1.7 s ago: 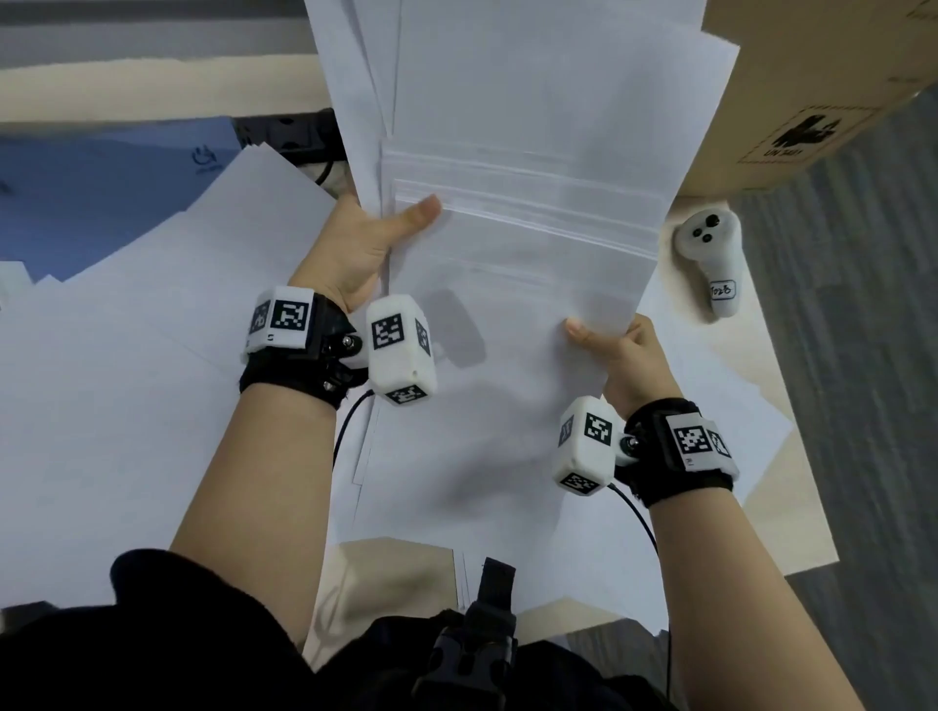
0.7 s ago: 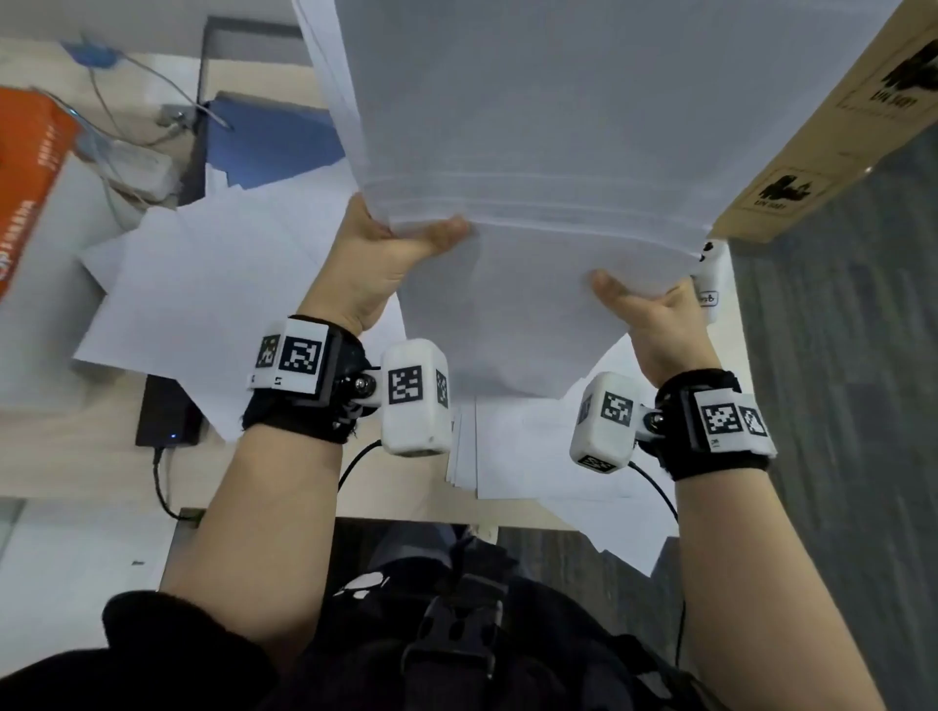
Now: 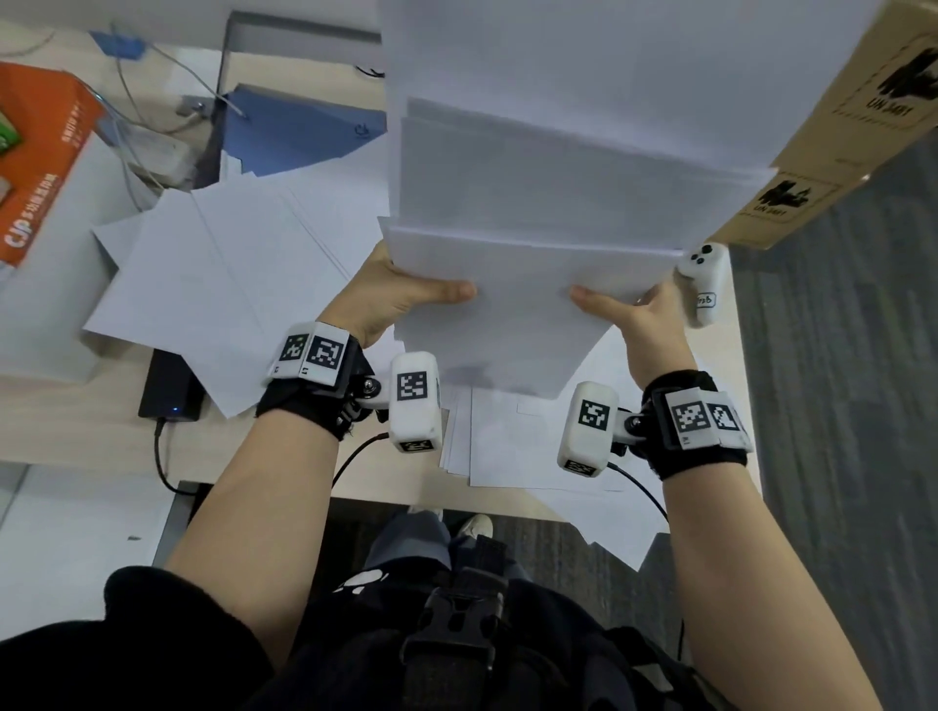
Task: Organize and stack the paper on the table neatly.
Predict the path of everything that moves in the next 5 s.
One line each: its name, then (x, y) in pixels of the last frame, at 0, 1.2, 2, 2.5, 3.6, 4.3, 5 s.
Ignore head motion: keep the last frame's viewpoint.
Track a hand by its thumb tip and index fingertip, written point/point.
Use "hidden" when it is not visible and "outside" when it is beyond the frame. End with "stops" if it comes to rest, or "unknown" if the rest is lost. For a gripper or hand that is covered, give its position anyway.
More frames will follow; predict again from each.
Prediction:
thick stack of white paper: (542, 213) (527, 295) (516, 307) (532, 306) (510, 299) (505, 289) (499, 293)
left hand: (469, 295)/(467, 248) (424, 182)/(450, 194) (469, 290)/(446, 266) (481, 279)/(461, 254) (453, 328)/(447, 298) (452, 323)/(436, 285) (445, 307)/(429, 281)
right hand: (565, 290)/(593, 268) (659, 186)/(612, 253) (647, 223)/(625, 238) (650, 214)/(649, 233) (537, 338)/(551, 306) (525, 343)/(537, 310) (531, 338)/(544, 303)

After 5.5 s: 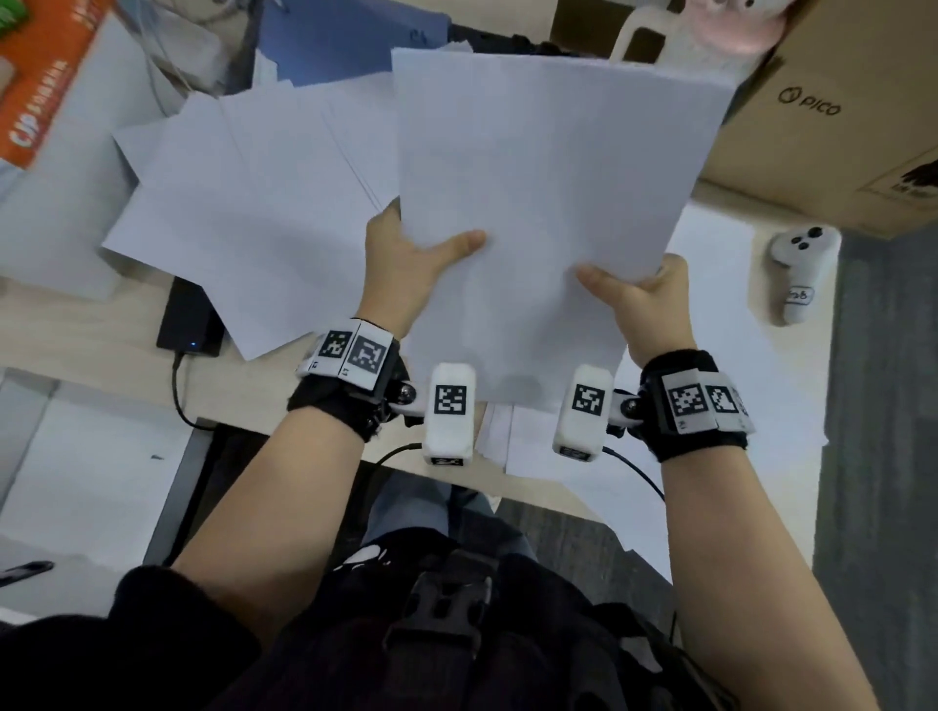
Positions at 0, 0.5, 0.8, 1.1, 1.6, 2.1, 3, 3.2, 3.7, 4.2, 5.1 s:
thick stack of white paper: (542, 227) (512, 237) (512, 237) (520, 239) (550, 231) (583, 138) (662, 214) (669, 256) (669, 272) (672, 267) (612, 262)
thin bunch of white sheets: (374, 154) (374, 154) (403, 108) (417, 98) (444, 53) (426, 18) (664, 75) hidden hidden hidden hidden
left hand: (486, 230)/(459, 205) (396, 211)/(371, 212) (408, 203)/(403, 207) (433, 193)/(419, 188) (431, 163)/(428, 139) (412, 143)/(423, 114) (541, 223)/(545, 205) (569, 252)/(565, 207) (596, 252)/(594, 225) (608, 244)/(612, 210) (558, 229)/(549, 208)
right hand: (573, 271)/(587, 261) (542, 252)/(553, 256) (537, 247)/(553, 250) (545, 245)/(554, 253) (570, 247)/(579, 256) (608, 214)/(617, 196) (694, 273)/(720, 252) (702, 304)/(735, 264) (692, 307)/(733, 281) (695, 300)/(737, 272) (628, 316)/(638, 304)

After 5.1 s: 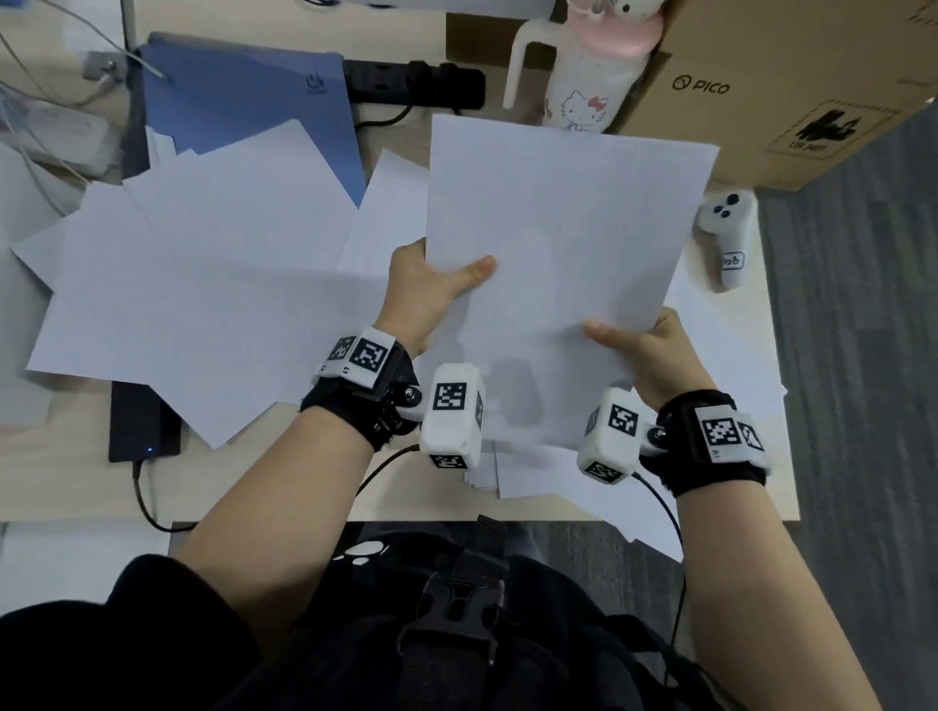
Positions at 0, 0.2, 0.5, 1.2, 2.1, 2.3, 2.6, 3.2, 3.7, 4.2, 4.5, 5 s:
thick stack of white paper: (554, 279) (532, 299) (526, 305) (492, 283) (342, 268) (354, 263) (351, 257) (379, 273) (371, 271) (355, 248) (364, 217) (396, 236)
few white sheets: (388, 227) (388, 227) (396, 237) (322, 232) (228, 152) (222, 142) (229, 137) (280, 139) (318, 136) hidden hidden hidden
fanned bunch of white sheets: (205, 279) (205, 279) (205, 279) (205, 279) (193, 271) (203, 263) (217, 257) (258, 254) (254, 241) (279, 126) (317, 74) (362, 92)
left hand: (495, 258)/(481, 240) (447, 252)/(436, 245) (394, 277)/(338, 246) (292, 272)/(278, 271) (202, 312)/(107, 329) (196, 296)/(171, 312) (231, 289)/(212, 287) (260, 271)/(253, 270) (256, 254)/(258, 251) (288, 244)/(271, 237) (295, 236)/(276, 215) (299, 257)/(260, 240)
right hand: (581, 326)/(588, 312) (562, 318)/(566, 315) (557, 318)/(558, 319) (520, 301)/(522, 299) (378, 263)/(375, 256) (392, 260)/(393, 256) (390, 252)/(388, 253) (412, 253)/(429, 259) (410, 258)/(422, 253) (404, 254)/(399, 248) (421, 236)/(424, 226) (465, 264)/(465, 223)

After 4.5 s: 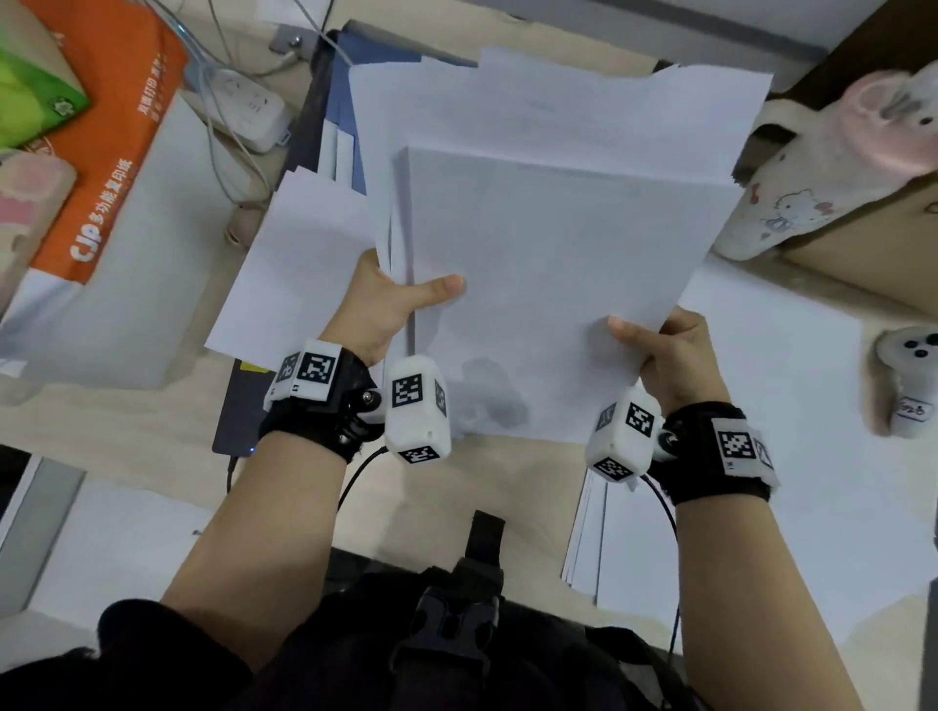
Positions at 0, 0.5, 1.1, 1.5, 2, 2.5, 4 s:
thick stack of white paper: (542, 286) (587, 330) (569, 424) (558, 425) (556, 465) (562, 474) (548, 490)
fanned bunch of white sheets: (535, 120) (683, 288) outside (574, 637) hidden hidden hidden
left hand: (463, 287)/(446, 257) (497, 346)/(427, 284) (451, 444)/(438, 364) (417, 387)/(421, 398) (493, 487)/(445, 340) (449, 362)/(465, 358) (473, 458)/(475, 453)
right hand: (602, 324)/(607, 314) (658, 382)/(661, 329) (632, 460)/(643, 404) (597, 485)/(619, 444) (612, 473)/(637, 443) (620, 477)/(637, 432) (765, 465)/(712, 443)

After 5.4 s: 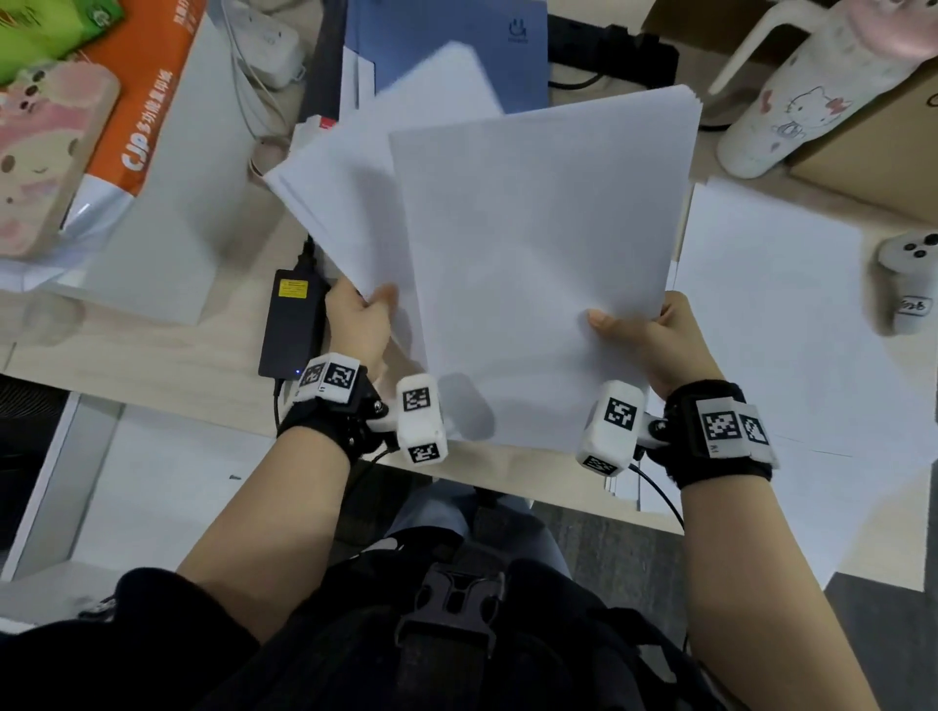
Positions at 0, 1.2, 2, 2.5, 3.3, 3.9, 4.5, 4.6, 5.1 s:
thick stack of white paper: (539, 271) (587, 252) (604, 310) (609, 327) (599, 302) (712, 360) (805, 469) (803, 470) (759, 456)
small bunch of white sheets: (374, 191) (531, 85) (651, 268) hidden hidden hidden hidden hidden hidden
loose pile of white sheets: (762, 323) (762, 323) (762, 323) (762, 323) (762, 323) (762, 323) (744, 341) (736, 341) (785, 323)
left hand: (390, 290)/(390, 277) (465, 268)/(459, 220) (535, 276)/(499, 225) (571, 297)/(532, 249) (510, 315)/(518, 295) (646, 336)/(642, 310) (626, 404)/(613, 367) (644, 401)/(615, 366) (682, 390)/(673, 372)
right hand: (588, 319)/(594, 329) (621, 323)/(637, 274) (659, 339)/(683, 284) (701, 309)/(704, 276) (642, 343)/(671, 298) (724, 422)/(735, 411) (836, 497)/(848, 485) (829, 490)/(845, 481) (796, 480)/(799, 470)

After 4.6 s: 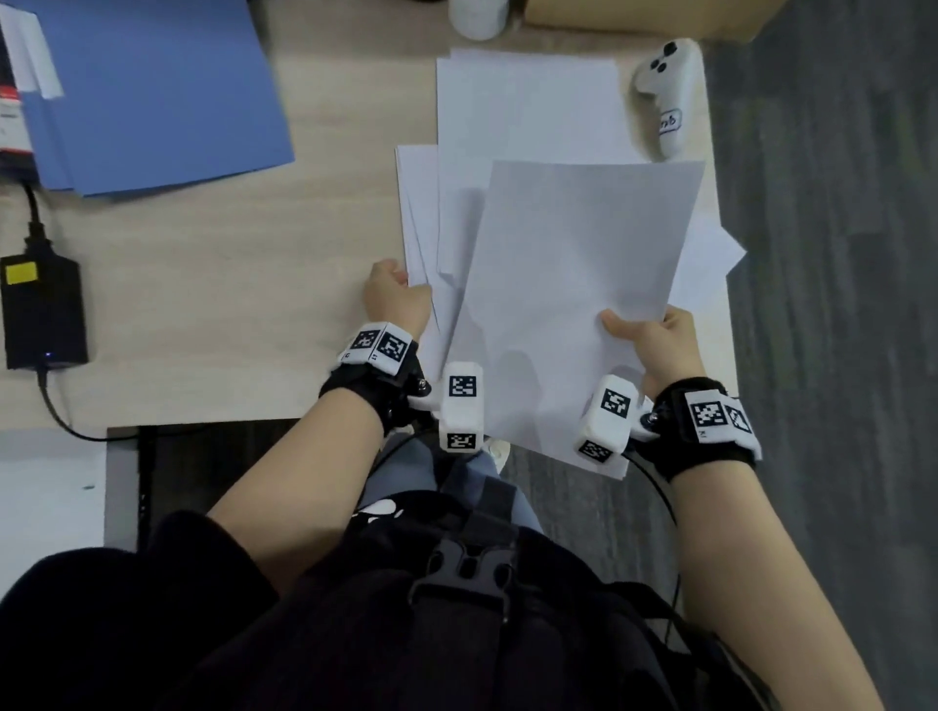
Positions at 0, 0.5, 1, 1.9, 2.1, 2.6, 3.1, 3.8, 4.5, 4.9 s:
thick stack of white paper: (569, 308) (559, 314) (563, 313) (524, 273) (466, 234) (293, 95) (249, 154) (254, 114) (267, 183) (234, 195)
loose pile of white sheets: (466, 198) (501, 164) (503, 164) (274, 91) (159, 37) outside outside outside hidden hidden
skewed white sheets: (711, 257) (696, 260) (700, 253) (472, 174) stops
left hand: (422, 290)/(395, 265) (458, 269)/(445, 253) (449, 239)/(454, 249) (206, 127)/(219, 124) (109, 85)/(133, 83) (86, 118)/(80, 101) (107, 152)/(98, 139) (140, 152)/(120, 92) (211, 252)/(191, 199) (139, 199)/(117, 148)
right hand: (596, 319)/(604, 305) (590, 325)/(600, 316) (592, 322)/(601, 312) (564, 276)/(570, 260) (513, 257)/(514, 249) (338, 191)/(344, 174) (301, 198)/(325, 185) (332, 169)/(337, 152) (315, 236)/(303, 193) (298, 254)/(308, 190)

